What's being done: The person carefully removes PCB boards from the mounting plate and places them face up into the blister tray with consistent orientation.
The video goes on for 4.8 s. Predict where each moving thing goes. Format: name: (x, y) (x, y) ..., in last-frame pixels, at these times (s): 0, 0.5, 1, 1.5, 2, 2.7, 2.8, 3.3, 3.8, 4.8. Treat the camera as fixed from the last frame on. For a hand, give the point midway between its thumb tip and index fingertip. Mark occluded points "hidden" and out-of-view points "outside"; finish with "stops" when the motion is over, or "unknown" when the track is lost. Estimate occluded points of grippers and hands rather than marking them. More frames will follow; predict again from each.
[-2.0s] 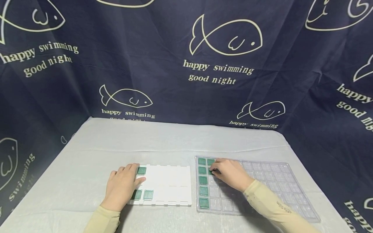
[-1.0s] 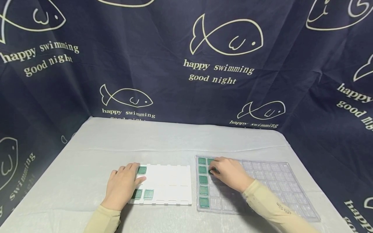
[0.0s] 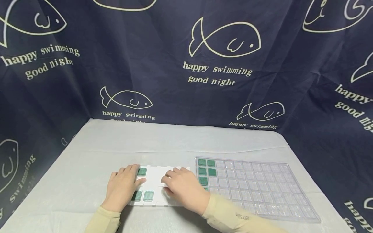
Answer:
green square PCB board: (149, 195) (149, 195) (146, 197) (146, 197) (146, 197) (149, 196) (150, 196) (165, 191) (189, 182) (215, 181)
right hand: (168, 186) (150, 200) (149, 201) (150, 198) (150, 198) (155, 196) (156, 196) (169, 192) (190, 185) (214, 183)

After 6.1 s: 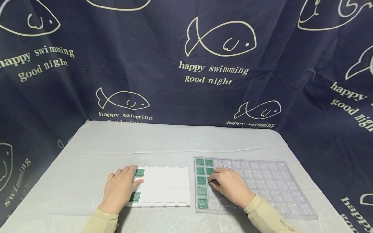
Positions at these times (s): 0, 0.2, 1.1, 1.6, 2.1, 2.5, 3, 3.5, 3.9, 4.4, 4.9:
right hand: (213, 183) (214, 183) (215, 182) (212, 180) (201, 174) (185, 167) (159, 166) (144, 175) stops

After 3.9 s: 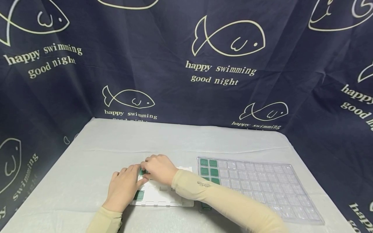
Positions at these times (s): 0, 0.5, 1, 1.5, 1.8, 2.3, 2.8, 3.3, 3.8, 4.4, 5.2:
green square PCB board: (143, 172) (143, 172) (143, 171) (144, 172) (145, 171) (149, 171) (159, 172) (177, 173) (194, 174) (214, 189) (218, 194)
right hand: (146, 175) (147, 175) (148, 174) (148, 173) (150, 173) (153, 173) (163, 173) (180, 175) (196, 177) (216, 191) (219, 199)

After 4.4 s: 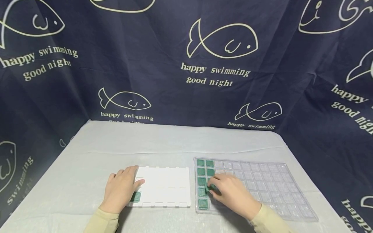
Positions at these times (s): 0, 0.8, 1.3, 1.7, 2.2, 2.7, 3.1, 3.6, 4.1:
right hand: (212, 191) (216, 198) (215, 197) (215, 197) (215, 197) (215, 198) (212, 196) (193, 195) (163, 197)

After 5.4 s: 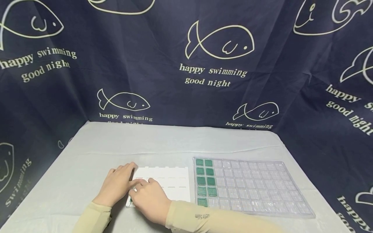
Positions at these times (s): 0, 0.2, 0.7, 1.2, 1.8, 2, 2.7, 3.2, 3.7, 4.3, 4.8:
green square PCB board: (132, 198) (132, 198) (132, 198) (135, 198) (145, 198) (152, 196) (187, 191) (208, 191) (217, 202) (215, 204) hidden
right hand: (136, 202) (136, 201) (137, 200) (139, 200) (152, 199) (159, 197) (190, 193) (210, 194) (219, 207) (217, 208) unknown

